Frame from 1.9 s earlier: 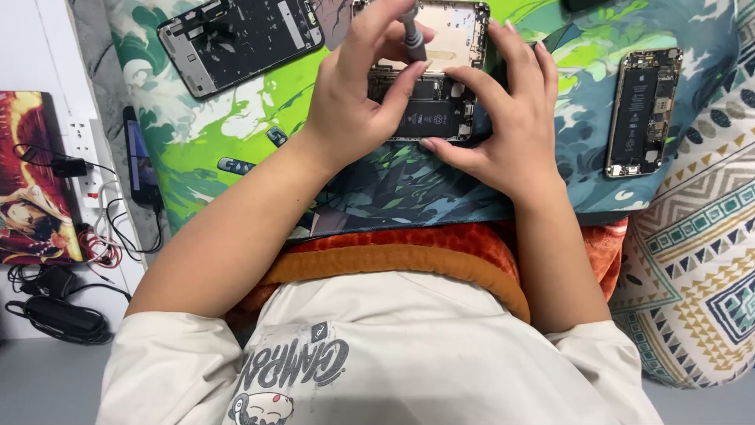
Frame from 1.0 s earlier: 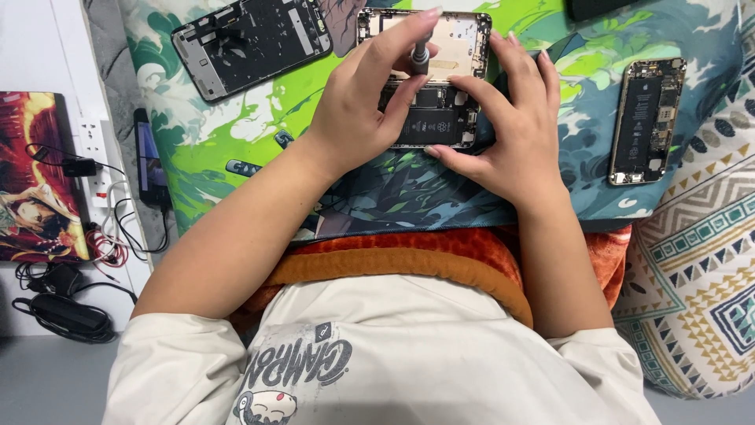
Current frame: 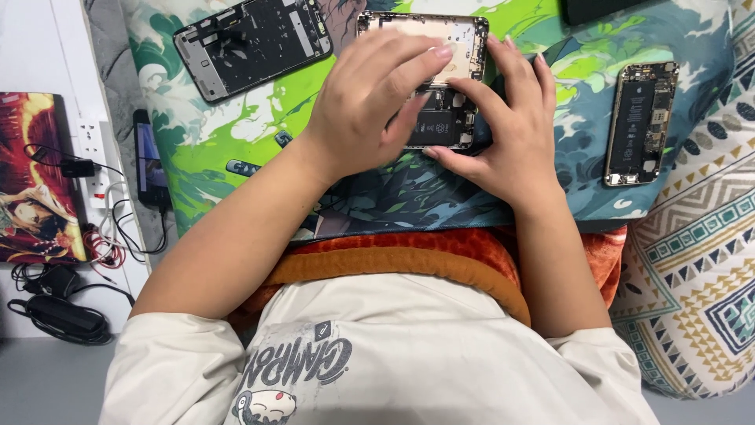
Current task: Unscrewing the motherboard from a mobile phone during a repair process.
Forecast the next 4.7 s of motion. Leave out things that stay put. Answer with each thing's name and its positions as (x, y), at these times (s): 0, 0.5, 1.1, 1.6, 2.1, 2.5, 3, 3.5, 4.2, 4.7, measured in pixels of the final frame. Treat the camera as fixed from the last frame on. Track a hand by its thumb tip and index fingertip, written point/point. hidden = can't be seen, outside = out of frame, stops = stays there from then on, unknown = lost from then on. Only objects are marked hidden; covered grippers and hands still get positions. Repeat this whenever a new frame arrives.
gray precision screwdriver: (412, 49) (407, 47) (393, 6) (387, 18) (433, 77) (442, 74) hidden hidden (401, 45) (373, 20)
left hand: (422, 88)/(446, 57) (416, 72)/(403, 24) (406, 33)/outside (412, 39)/outside (436, 89)/(447, 54) (443, 87)/(453, 52) (410, 97)/(456, 73) (420, 89)/(458, 65) (411, 66)/(380, 13) (379, 38)/outside
right hand: (425, 145)/(452, 82) (425, 105)/(443, 80) (410, 60)/(412, 61) (420, 47)/(424, 54) (426, 150)/(451, 80) (432, 144)/(463, 86) (423, 147)/(453, 82) (422, 145)/(454, 82) (437, 89)/(441, 91) (410, 63)/(420, 57)

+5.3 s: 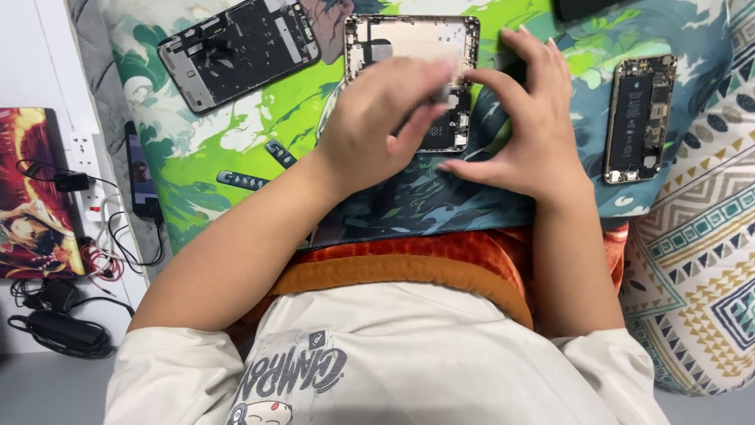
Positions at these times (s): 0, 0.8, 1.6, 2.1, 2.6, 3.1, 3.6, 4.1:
gray precision screwdriver: (441, 90) (468, 106) hidden hidden hidden hidden (422, 66) (379, 26)
left hand: (443, 104)/(445, 70) (463, 112)/(486, 84) (453, 136)/(499, 112) (441, 139)/(500, 121) (445, 143)/(498, 118) (459, 120)/(494, 100) (435, 89)/(407, 33) (388, 43)/outside
right hand: (439, 162)/(465, 75) (445, 142)/(470, 83) (441, 144)/(469, 85) (447, 143)/(463, 86) (450, 143)/(467, 87) (446, 143)/(464, 84) (457, 110)/(464, 111) (446, 79)/(456, 83)

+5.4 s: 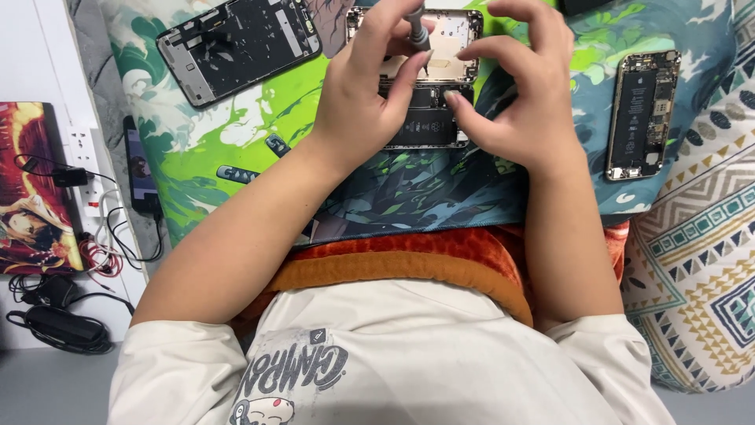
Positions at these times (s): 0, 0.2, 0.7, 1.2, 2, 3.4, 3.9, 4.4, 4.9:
gray precision screwdriver: (418, 31) (409, 24) (388, 16) (379, 12) (436, 76) (493, 146) (486, 133) (452, 100) (367, 16)
left hand: (421, 57)/(412, 5) (417, 49)/outside (399, 34)/outside (389, 29)/outside (442, 95)/(439, 57) (458, 172)/(495, 161) (466, 147)/(501, 143) (453, 121)/(453, 84) (368, 31)/outside
right hand: (449, 89)/(464, 57) (427, 72)/(440, 58) (433, 41)/(434, 37) (439, 68)/(433, 46) (445, 163)/(469, 72) (465, 130)/(492, 100) (470, 135)/(491, 107) (460, 121)/(464, 121) (428, 52)/(436, 57)

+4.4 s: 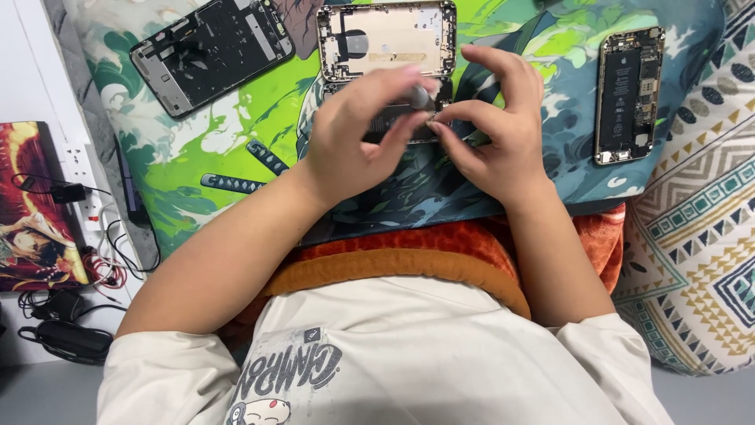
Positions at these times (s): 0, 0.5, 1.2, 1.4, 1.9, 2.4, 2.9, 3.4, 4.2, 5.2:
gray precision screwdriver: (418, 96) (324, 16) (337, 22) (404, 65) (442, 87) (478, 106) (466, 112) (420, 79) (332, 16) hidden
left hand: (423, 117)/(414, 79) (329, 31)/outside (356, 41)/outside (414, 90)/(395, 39) (447, 111)/(470, 92) (434, 136)/(481, 115) (440, 131)/(479, 115) (441, 112)/(451, 96) (344, 34)/outside (445, 97)/(466, 75)
right hand: (435, 115)/(439, 115) (397, 47)/(405, 52) (463, 44)/(456, 54) (431, 145)/(464, 86) (442, 129)/(469, 82) (438, 136)/(470, 81) (442, 134)/(467, 85) (442, 119)/(462, 94) (400, 49)/(412, 44) (432, 131)/(471, 78)

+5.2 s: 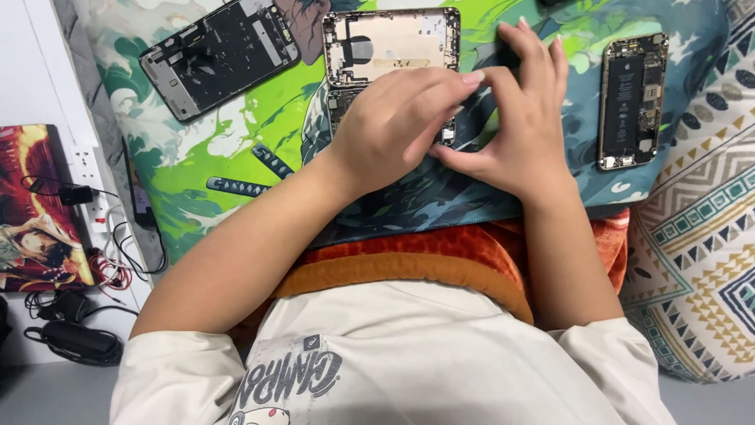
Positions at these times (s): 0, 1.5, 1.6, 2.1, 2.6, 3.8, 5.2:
gray precision screwdriver: hidden hidden hidden hidden (434, 80) (339, 18) hidden
left hand: (449, 102)/(470, 81) (435, 131)/(492, 104) (431, 125)/(490, 97) (462, 113)/(487, 92) (445, 106)/(432, 62) (354, 35)/outside (438, 108)/(486, 85)
right hand: (437, 137)/(475, 84) (440, 138)/(473, 91) (435, 137)/(472, 90) (448, 132)/(473, 82) (447, 102)/(460, 103) (448, 26)/(459, 28) (440, 132)/(473, 70)

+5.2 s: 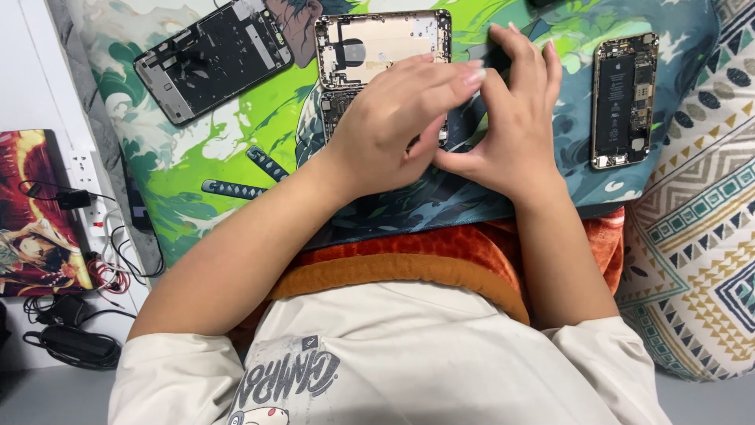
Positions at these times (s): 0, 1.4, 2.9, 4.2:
gray precision screwdriver: hidden (420, 74) (337, 22) hidden
left hand: (430, 110)/(475, 87) (433, 100)/(415, 50) (351, 38)/outside (448, 117)/(470, 98)
right hand: (433, 134)/(464, 72) (446, 106)/(455, 107) (396, 56)/(403, 55) (436, 136)/(462, 90)

